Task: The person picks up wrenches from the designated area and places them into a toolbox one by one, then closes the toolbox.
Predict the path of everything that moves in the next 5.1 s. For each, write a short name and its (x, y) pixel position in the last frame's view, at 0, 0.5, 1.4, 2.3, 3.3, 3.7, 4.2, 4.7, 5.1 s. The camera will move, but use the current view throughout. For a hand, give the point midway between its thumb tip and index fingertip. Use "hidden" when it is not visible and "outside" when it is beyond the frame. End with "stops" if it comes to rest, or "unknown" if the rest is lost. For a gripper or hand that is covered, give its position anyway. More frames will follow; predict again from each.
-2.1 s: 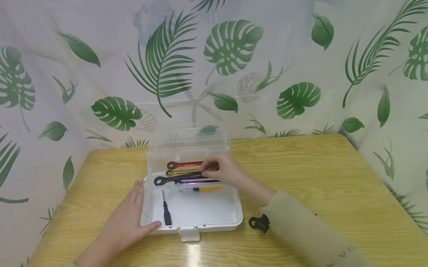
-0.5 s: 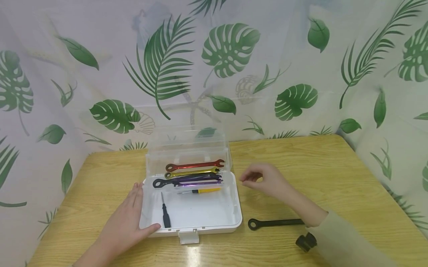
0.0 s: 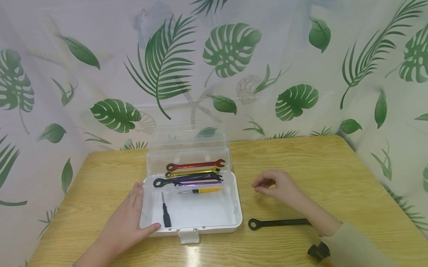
black ratchet wrench: (282, 222) (282, 222) (282, 222) (282, 222) (279, 223) (278, 221) (280, 212) (274, 196) (260, 184)
right hand: (257, 184) (266, 191) (277, 204) (277, 214) (279, 218) (278, 216) (280, 207) (277, 191) (263, 181)

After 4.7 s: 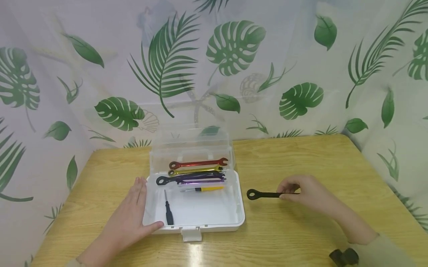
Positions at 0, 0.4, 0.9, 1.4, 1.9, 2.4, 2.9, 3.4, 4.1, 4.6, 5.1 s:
black ratchet wrench: (278, 195) (263, 183) (238, 174) (215, 170) (198, 165) (191, 168) (191, 171) (192, 170) stops
right hand: (280, 191) (266, 180) (246, 171) (225, 168) (211, 164) (201, 166) (200, 167) (201, 166) (212, 161) (224, 148) (232, 137)

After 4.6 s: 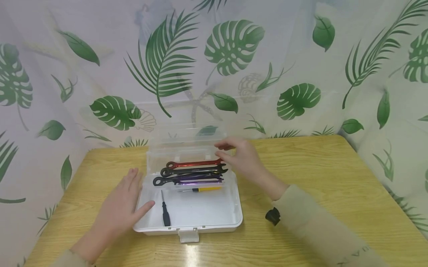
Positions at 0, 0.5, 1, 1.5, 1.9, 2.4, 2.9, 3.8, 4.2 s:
left hand: (160, 182) (153, 155) (152, 146) (157, 150) (160, 149) (161, 148) (161, 147) (158, 144) (155, 146)
right hand: (222, 148) (230, 137) (237, 137) (232, 142) (231, 141) (230, 141) (230, 142) (232, 137) (234, 135)

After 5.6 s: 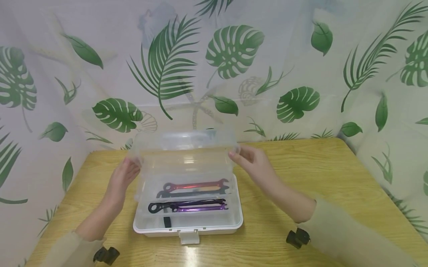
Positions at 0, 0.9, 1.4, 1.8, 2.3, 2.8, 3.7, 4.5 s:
white toolbox with clear lid: (187, 182) (187, 191) (187, 194) (187, 196) (187, 198) (188, 201) stops
left hand: (147, 153) (147, 169) (151, 176) (153, 185) (155, 195) (157, 198) (156, 199) (163, 204)
right hand: (236, 148) (238, 163) (239, 175) (239, 185) (240, 196) (240, 202) (240, 200) (234, 205)

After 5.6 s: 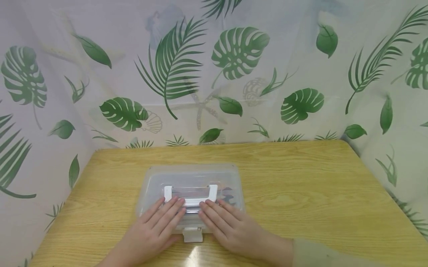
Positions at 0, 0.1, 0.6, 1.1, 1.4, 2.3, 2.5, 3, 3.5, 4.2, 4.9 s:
left hand: (194, 214) (194, 215) (195, 212) (195, 213) (194, 213) (193, 216) (193, 213) (194, 211) (194, 211) (192, 208) (191, 206)
right hand: (212, 214) (211, 214) (207, 215) (206, 215) (205, 215) (204, 218) (203, 215) (204, 214) (205, 212) stops

